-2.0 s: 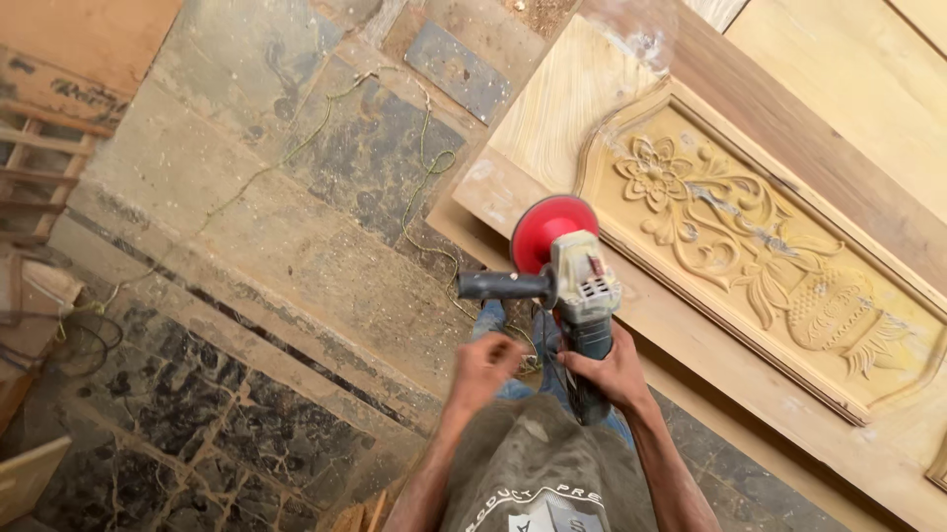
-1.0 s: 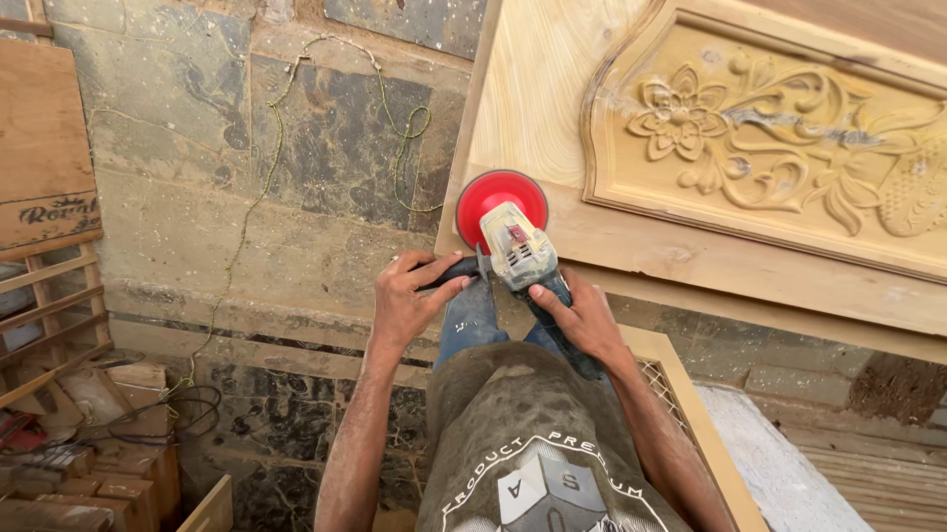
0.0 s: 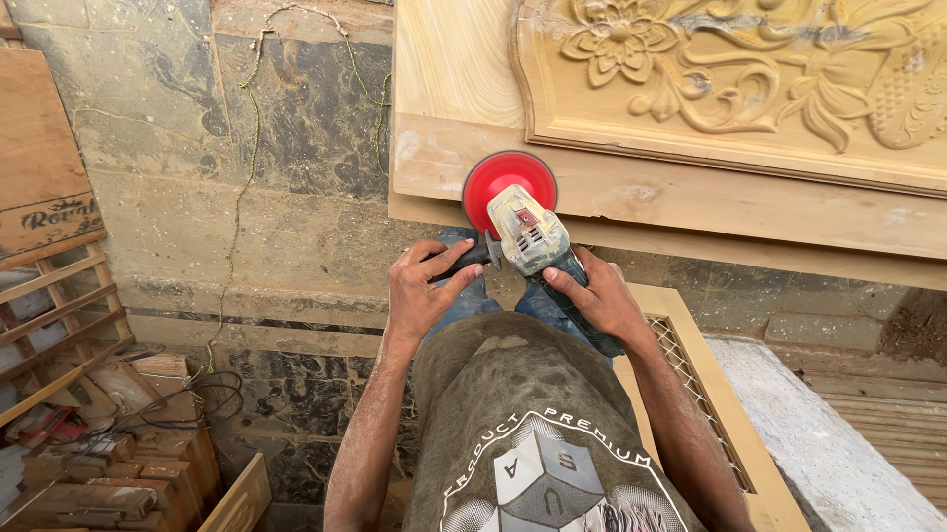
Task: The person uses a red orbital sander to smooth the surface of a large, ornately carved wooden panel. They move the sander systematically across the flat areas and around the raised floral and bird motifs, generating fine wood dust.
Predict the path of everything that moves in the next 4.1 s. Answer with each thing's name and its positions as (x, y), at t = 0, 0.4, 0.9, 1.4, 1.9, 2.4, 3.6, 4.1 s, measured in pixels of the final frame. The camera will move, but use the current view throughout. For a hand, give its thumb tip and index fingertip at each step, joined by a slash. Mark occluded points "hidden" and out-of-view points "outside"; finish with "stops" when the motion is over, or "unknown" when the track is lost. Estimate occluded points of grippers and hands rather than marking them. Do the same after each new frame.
electric sander with red disc and black cord: (531, 238) (560, 242) (617, 251) (717, 267) (755, 273) (852, 288) outside outside
left hand: (480, 273)/(468, 245) (509, 271)/(499, 243) (571, 279)/(560, 249) (664, 290)/(661, 261) (718, 299)/(714, 272) (822, 316)/(813, 291) outside (943, 325)/outside
right hand: (547, 272)/(563, 269) (574, 275)/(593, 285) (628, 285)/(630, 289) (718, 304)/(703, 297) (762, 306)/(752, 299) (864, 313)/(852, 314) outside outside/(942, 316)

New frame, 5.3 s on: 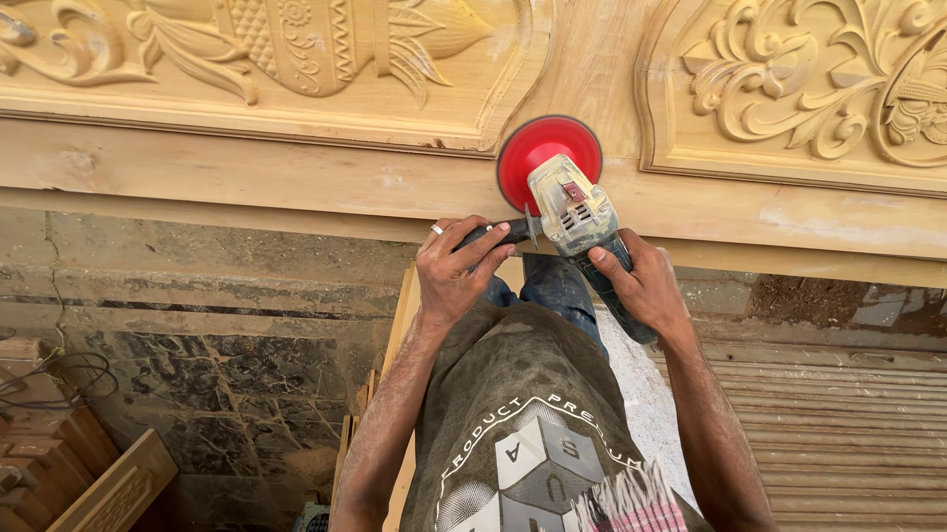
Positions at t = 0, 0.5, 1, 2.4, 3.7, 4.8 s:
electric sander with red disc and black cord: (576, 213) (591, 216) (623, 223) outside outside outside
left hand: (514, 252)/(506, 227) (527, 254)/(522, 228) (557, 249)/(555, 222) outside outside outside
right hand: (593, 249)/(609, 255) (608, 253)/(619, 258) (633, 260)/(632, 267) outside/(634, 46) outside/(629, 48) outside

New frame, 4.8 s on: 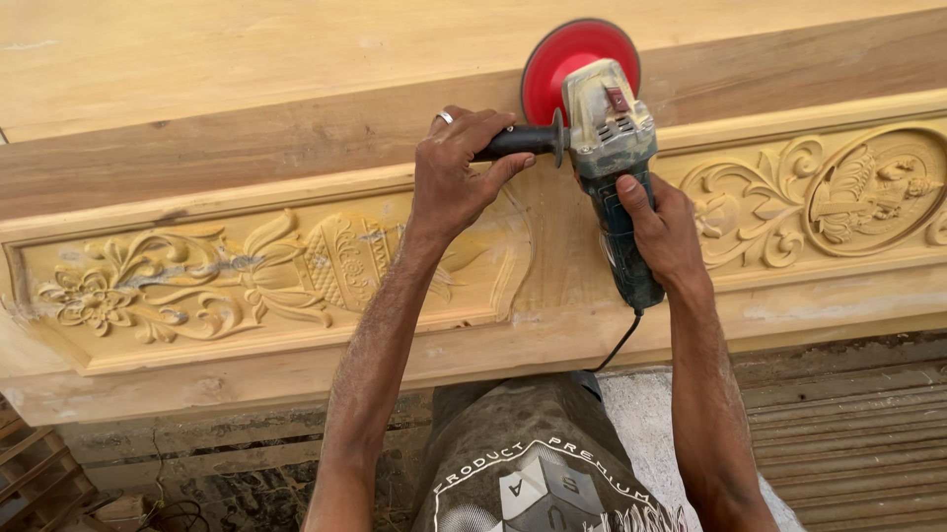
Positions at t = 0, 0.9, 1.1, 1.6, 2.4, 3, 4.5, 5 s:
electric sander with red disc and black cord: (608, 133) (616, 397) (665, 390) (792, 377) (869, 366) outside outside outside
left hand: (532, 168)/(512, 125) (582, 440)/(566, 420) (625, 434)/(612, 413) (761, 425)/(748, 403) (839, 409)/(834, 391) outside outside outside
right hand: (625, 178)/(616, 204) (647, 427)/(662, 416) (692, 421)/(704, 410) (819, 404)/(822, 394) (909, 394)/(901, 390) outside outside outside

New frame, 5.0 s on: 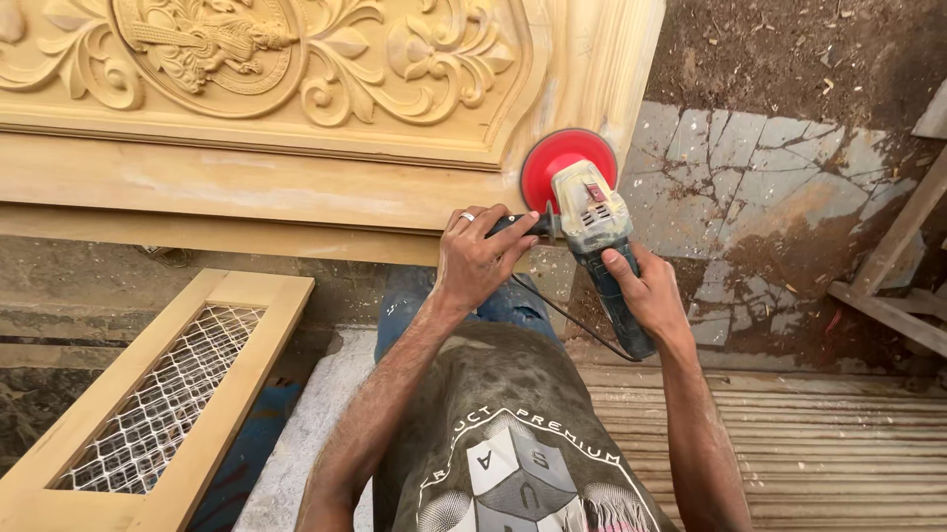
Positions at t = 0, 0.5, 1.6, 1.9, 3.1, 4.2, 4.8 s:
electric sander with red disc and black cord: (592, 216) (592, 209) (618, 241) (696, 192) (675, 7) (766, 72) (709, 76)
left hand: (533, 243)/(534, 214) (538, 244)/(535, 216) (566, 248)/(579, 218) (631, 191)/(642, 153) (629, 73)/(615, 33) (716, 115)/(717, 72) (658, 126)/(655, 89)
right hand: (607, 251)/(616, 260) (609, 245)/(622, 263) (628, 271)/(611, 282) (689, 234)/(665, 247) (706, 46)/(716, 67) (779, 118)/(780, 128) (726, 119)/(720, 131)

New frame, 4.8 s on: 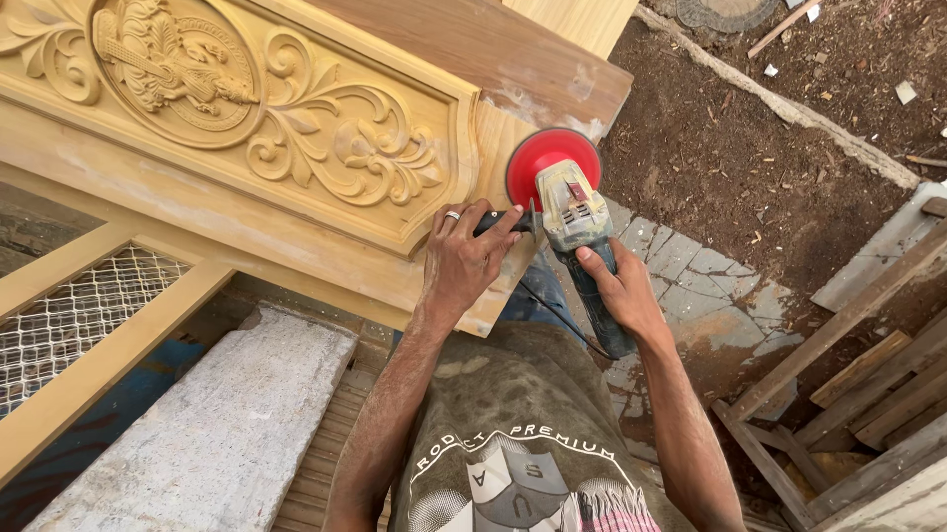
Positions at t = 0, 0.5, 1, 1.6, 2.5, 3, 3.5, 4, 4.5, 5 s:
electric sander with red disc and black cord: (574, 213) (522, 251) (482, 309) (523, 324) (580, 142) (592, 157) (587, 184) (552, 217) (406, 258) (323, 271)
left hand: (516, 239)/(518, 210) (462, 271)/(465, 244) (423, 315)/(431, 293) (457, 325)/(469, 302) (506, 162)/(500, 121) (519, 178)/(516, 134) (514, 197)/(516, 155) (484, 232)/(479, 196) (371, 311)/(351, 287) (319, 323)/(294, 309)
right hand: (581, 252)/(589, 257) (529, 289)/(538, 290) (480, 344)/(486, 345) (528, 356)/(530, 364) (588, 188)/(597, 222) (600, 201)/(610, 229) (589, 228)/(599, 251) (560, 261)/(577, 277) (435, 282)/(464, 265) (342, 287)/(391, 263)

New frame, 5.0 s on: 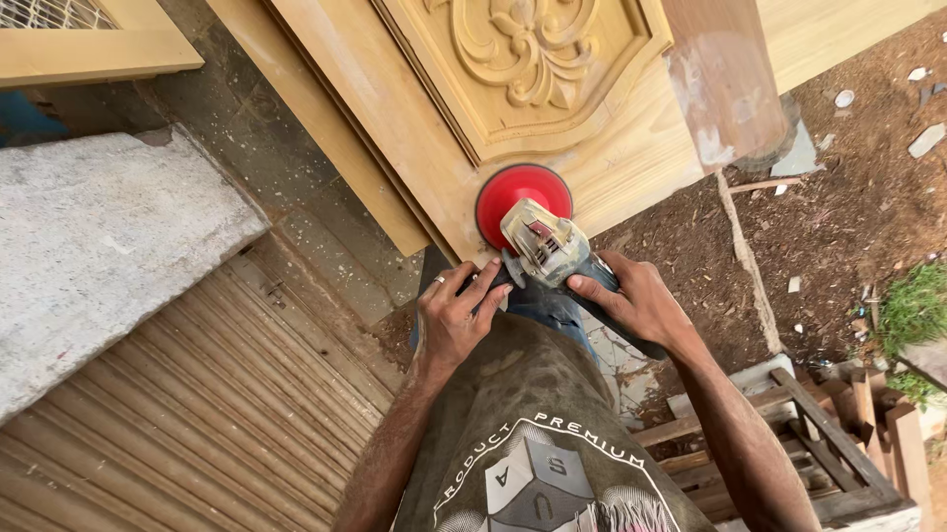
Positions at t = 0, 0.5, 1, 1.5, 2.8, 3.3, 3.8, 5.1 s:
electric sander with red disc and black cord: (549, 248) (557, 242) (611, 219) (640, 202) (784, 308) (783, 317) (675, 311) (407, 37)
left hand: (506, 289)/(496, 260) (518, 283)/(505, 256) (565, 266)/(556, 234) (594, 246)/(586, 212) unknown
right hand: (571, 281)/(597, 282) (583, 273)/(599, 274) (639, 255)/(643, 253) (667, 238)/(666, 246) (728, 356)/(733, 341) (717, 353)/(721, 335) (636, 352)/(643, 330) (421, 22)/(424, 10)

